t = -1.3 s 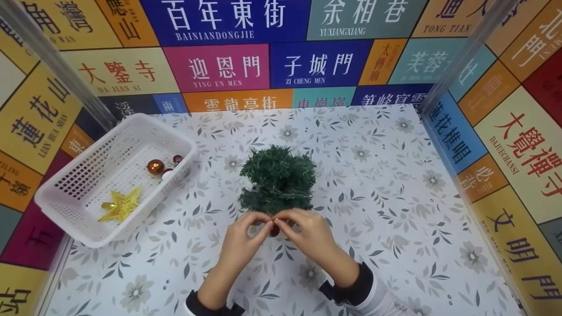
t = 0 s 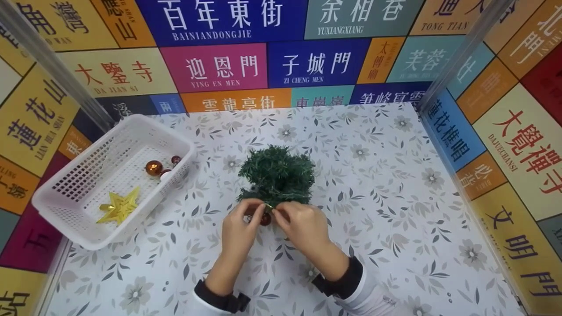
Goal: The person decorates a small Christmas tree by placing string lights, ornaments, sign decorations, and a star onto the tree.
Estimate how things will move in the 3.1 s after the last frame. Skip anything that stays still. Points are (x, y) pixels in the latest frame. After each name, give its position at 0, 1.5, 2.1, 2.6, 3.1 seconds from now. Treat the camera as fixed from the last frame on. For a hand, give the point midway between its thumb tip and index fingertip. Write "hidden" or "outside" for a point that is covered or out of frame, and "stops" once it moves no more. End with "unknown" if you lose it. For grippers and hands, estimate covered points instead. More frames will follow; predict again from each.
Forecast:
left hand: (269, 200) (271, 208) (257, 203) (204, 185) (160, 169)
right hand: (282, 206) (284, 209) (328, 188) (357, 179) (355, 183)

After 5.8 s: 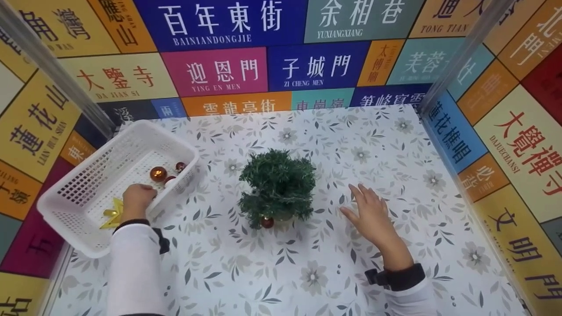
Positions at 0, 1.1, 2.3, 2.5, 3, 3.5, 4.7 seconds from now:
small shiny red bauble: hidden (194, 169) (280, 217) (283, 219) (284, 220) (285, 223) hidden
left hand: (160, 186) (201, 163) (288, 213) (291, 216) (293, 216) (293, 220) (298, 222)
right hand: (352, 193) (347, 186) (297, 212) (298, 214) (297, 217) (301, 214) (297, 218)

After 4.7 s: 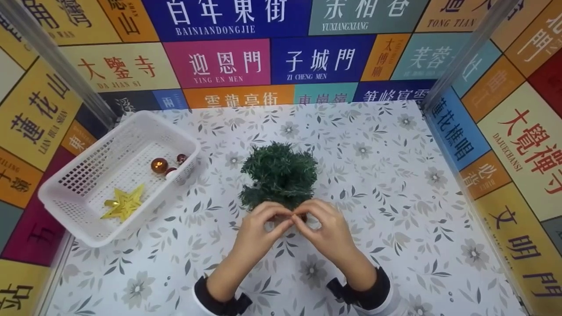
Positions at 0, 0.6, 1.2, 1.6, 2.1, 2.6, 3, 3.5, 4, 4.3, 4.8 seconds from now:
small shiny red bauble: hidden (289, 230) (287, 225) (288, 218) stops
left hand: (299, 215) (298, 214) (294, 206) (295, 195) (293, 189) (292, 188) (291, 192) (296, 199) (268, 190) (249, 194) (255, 214)
right hand: (298, 211) (300, 212) (304, 204) (307, 194) (306, 187) (307, 189) (304, 192) (304, 194) (317, 189) (329, 184) (322, 191)

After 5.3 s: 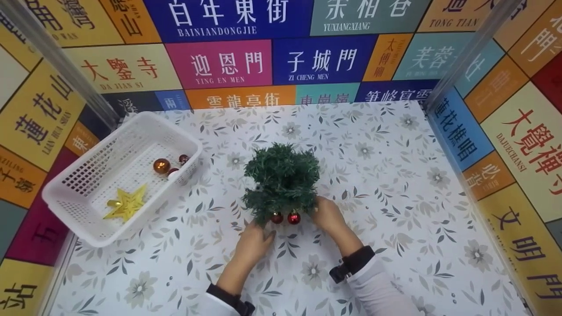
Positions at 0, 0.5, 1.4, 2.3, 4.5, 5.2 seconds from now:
left hand: (275, 220) (286, 222) (285, 219) (276, 207) unknown
right hand: (314, 202) (305, 200) (307, 211) (302, 219) (363, 179) (362, 182)

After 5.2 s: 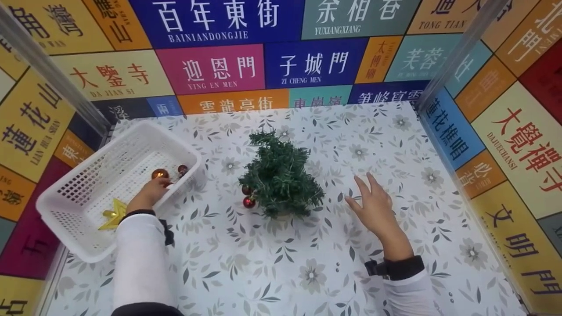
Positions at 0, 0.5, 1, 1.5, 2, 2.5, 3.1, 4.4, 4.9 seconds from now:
red and white striped bauble: (165, 183) (164, 183) (158, 167) (173, 158) (201, 177) (225, 193) (262, 216) (279, 240) (289, 249)
left hand: (177, 181) (172, 180) (167, 160) (179, 153) (207, 173) (229, 191) (266, 212) (285, 239) (294, 248)
right hand: (357, 184) (357, 184) (357, 183) (357, 180) (354, 184) (331, 200) (299, 219) (304, 213) (303, 215)

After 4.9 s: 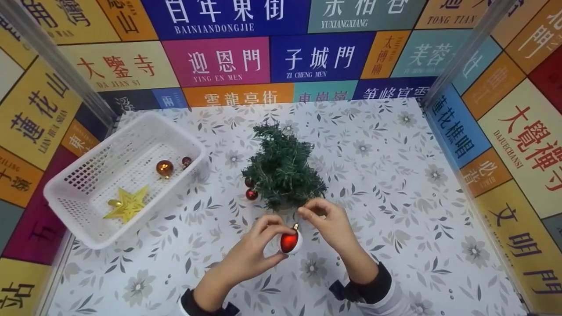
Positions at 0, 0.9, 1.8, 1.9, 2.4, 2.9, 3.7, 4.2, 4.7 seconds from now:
red and white striped bauble: (291, 241) (295, 235) (287, 235) (288, 235) (288, 218) (292, 205) (290, 203) stops
left hand: (296, 240) (300, 218) (294, 218) (294, 218) (292, 198) (292, 180) (287, 172) (287, 176) (255, 172)
right hand: (305, 208) (297, 215) (300, 217) (300, 217) (297, 199) (298, 180) (297, 174) (296, 179) (312, 174)

